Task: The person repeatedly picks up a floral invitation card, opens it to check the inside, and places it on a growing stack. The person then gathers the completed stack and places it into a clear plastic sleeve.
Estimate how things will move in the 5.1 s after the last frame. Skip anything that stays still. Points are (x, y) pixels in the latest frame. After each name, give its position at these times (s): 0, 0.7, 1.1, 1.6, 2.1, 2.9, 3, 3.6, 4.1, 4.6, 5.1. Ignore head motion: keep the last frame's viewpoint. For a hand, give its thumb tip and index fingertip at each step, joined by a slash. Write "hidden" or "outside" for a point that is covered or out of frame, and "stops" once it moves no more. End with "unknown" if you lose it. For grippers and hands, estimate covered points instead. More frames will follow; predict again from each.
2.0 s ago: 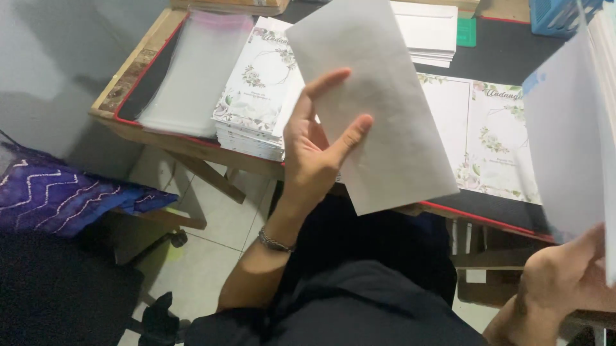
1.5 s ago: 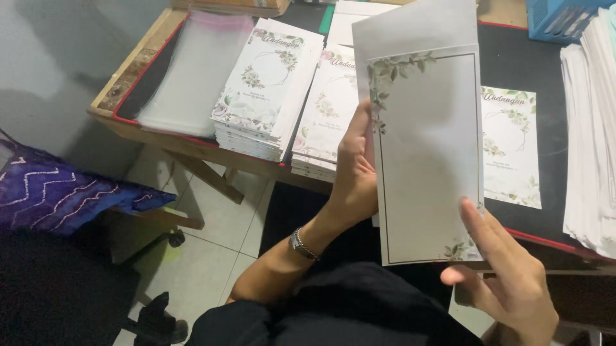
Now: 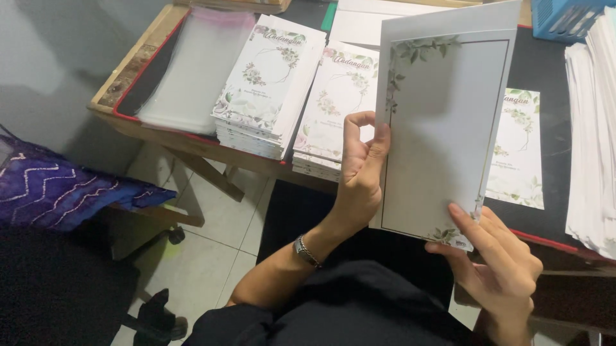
plain white envelope: (448, 23) (445, 22) (429, 26) hidden hidden hidden hidden hidden hidden hidden hidden
floral invitation card: (443, 139) (448, 139) (434, 127) (370, 92) (347, 96) (347, 89) stops
left hand: (384, 130)/(381, 130) (408, 145)/(399, 132) (421, 177)/(454, 159) (360, 97)/(358, 77) (340, 102)/(314, 48) (382, 121)/(366, 110) stops
right hand: (432, 240)/(457, 207) (450, 228)/(471, 211) (439, 213)/(428, 186) (472, 189)/(492, 162) (484, 177)/(496, 154) (480, 175)/(475, 163) stops

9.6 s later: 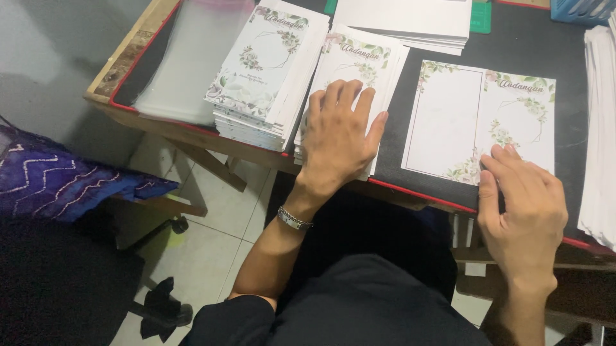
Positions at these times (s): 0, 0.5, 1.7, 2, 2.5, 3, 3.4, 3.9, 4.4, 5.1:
right hand: (489, 171)/(482, 159) (475, 186)/(479, 164) (482, 184)/(467, 164) (476, 181)/(467, 166) (480, 190)/(468, 161) (476, 181)/(467, 172) (475, 195)/(458, 175) (501, 173)/(489, 163) (500, 163)/(499, 154) (506, 174)/(492, 145)

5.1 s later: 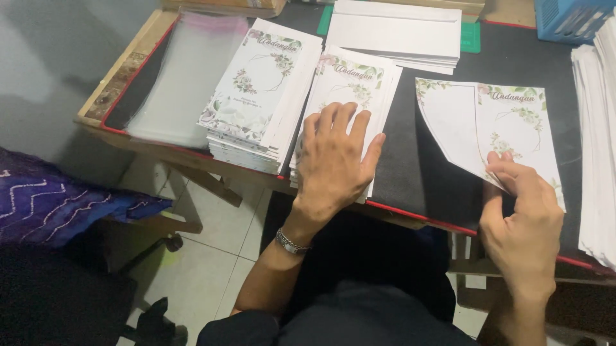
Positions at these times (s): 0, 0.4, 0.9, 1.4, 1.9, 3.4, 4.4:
plain white envelope: (395, 31) (395, 31) (395, 31) (395, 31) (395, 31) hidden (389, 144)
left hand: (383, 138)/(367, 117) (383, 136)/(367, 116) (383, 136)/(368, 115) (383, 136)/(368, 117) (397, 122)/(385, 107) unknown

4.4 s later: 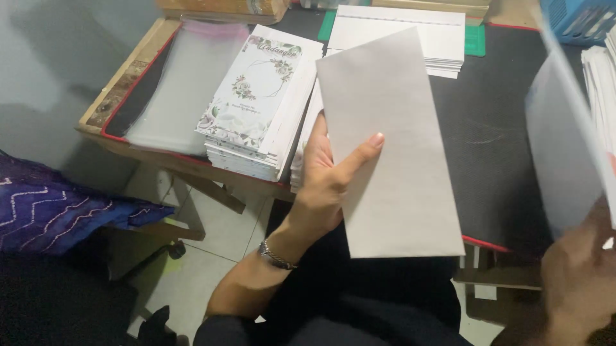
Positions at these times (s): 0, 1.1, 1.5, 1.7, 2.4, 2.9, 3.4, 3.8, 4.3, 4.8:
floral invitation card: hidden (496, 157) (477, 155) (515, 169) (363, 95) (329, 119) (338, 129) (344, 129) (346, 131) (352, 122)
plain white envelope: (390, 149) (504, 36) (465, 32) (523, 39) hidden hidden hidden hidden hidden hidden
stack of folded floral invitations: (304, 144) (304, 144) (304, 144) (304, 144) (304, 144) (304, 144) (333, 124) (337, 124) (338, 126) (345, 118)
left hand: (381, 137)/(366, 96) (428, 124)/(454, 117) (445, 130)/(412, 83) (466, 159)/(462, 129) (295, 166)/(297, 146) (316, 182)/(316, 159) (326, 204)/(320, 166) (298, 194)/(327, 168) (304, 186)/(328, 165) (301, 160)/(329, 150)

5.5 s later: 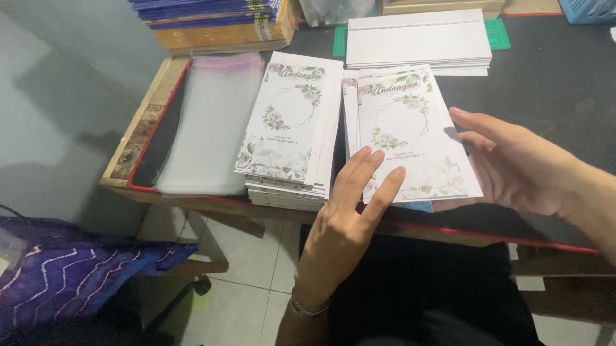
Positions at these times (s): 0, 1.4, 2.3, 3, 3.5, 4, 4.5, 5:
stack of folded floral invitations: (410, 136) (605, 95) outside (612, 92) outside (615, 94) (610, 96) (603, 129)
left hand: (368, 187)/(401, 169) (580, 131)/(534, 50) outside (573, 111)/(557, 61) (565, 135)/(527, 96) (545, 160)/(516, 127) (546, 174)/(527, 127) (607, 177)/(575, 103)
right hand: (443, 121)/(420, 150) (551, 135)/(591, 99) (572, 115)/outside (532, 136)/(571, 93) (553, 151)/(594, 110) (551, 167)/(578, 125) (571, 172)/outside (614, 173)/outside

